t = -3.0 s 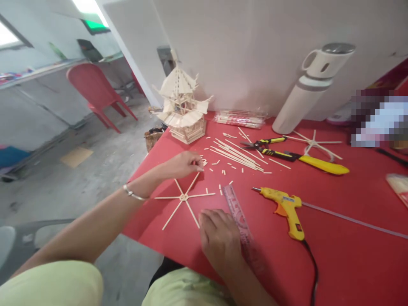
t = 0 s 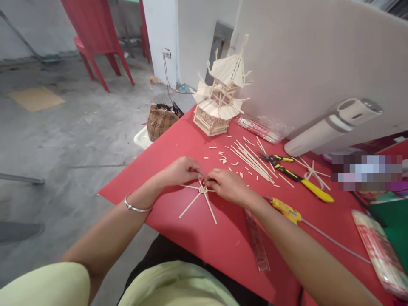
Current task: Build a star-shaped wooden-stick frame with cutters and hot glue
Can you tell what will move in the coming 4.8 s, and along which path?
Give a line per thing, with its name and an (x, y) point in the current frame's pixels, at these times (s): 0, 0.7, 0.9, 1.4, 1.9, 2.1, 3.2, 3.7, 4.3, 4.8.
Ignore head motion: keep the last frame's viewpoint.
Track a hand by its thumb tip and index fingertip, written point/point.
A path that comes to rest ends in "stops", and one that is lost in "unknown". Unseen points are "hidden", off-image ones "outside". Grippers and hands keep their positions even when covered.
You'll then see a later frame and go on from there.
left hand: (202, 176)/(203, 178) (200, 183)/(201, 186) stops

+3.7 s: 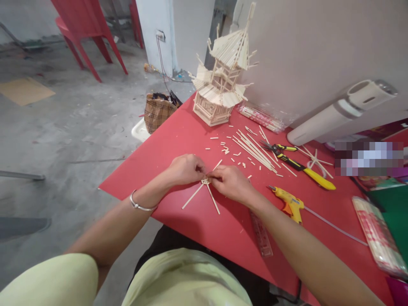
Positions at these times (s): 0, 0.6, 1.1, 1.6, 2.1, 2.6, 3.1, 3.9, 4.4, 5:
right hand: (212, 178)/(205, 180) (213, 179)/(206, 181) (213, 178)/(206, 180) (217, 178)/(210, 179) (214, 194)/(211, 191) stops

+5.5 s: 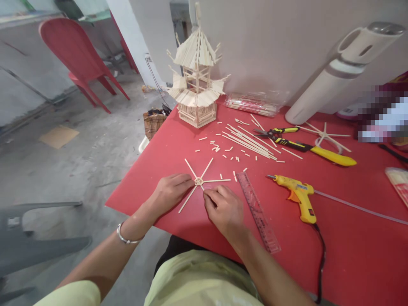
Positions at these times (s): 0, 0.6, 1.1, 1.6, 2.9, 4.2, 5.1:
right hand: (208, 194)/(204, 195) (208, 194)/(204, 195) (208, 194)/(203, 194) (210, 197)/(205, 193) (202, 179)/(205, 186) (204, 180)/(208, 186) (258, 190)/(261, 188)

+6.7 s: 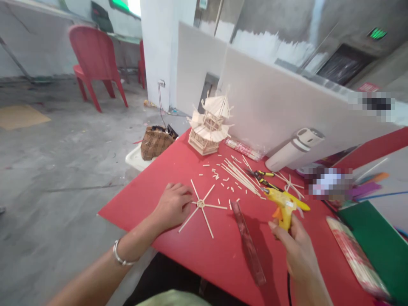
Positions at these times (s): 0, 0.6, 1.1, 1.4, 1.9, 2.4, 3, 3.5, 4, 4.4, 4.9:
yellow hot glue gun: (285, 205) (283, 220) (278, 221) stops
left hand: (188, 201)/(193, 204) (189, 201)/(198, 200) (194, 203)/(201, 200) (196, 206)/(203, 201) (195, 206)/(203, 202) (198, 207)/(201, 201) (201, 210)/(202, 199) stops
right hand: (271, 219)/(275, 218) (268, 224)/(274, 231) (253, 224)/(246, 211) (214, 208)/(206, 201) (207, 196)/(206, 198) stops

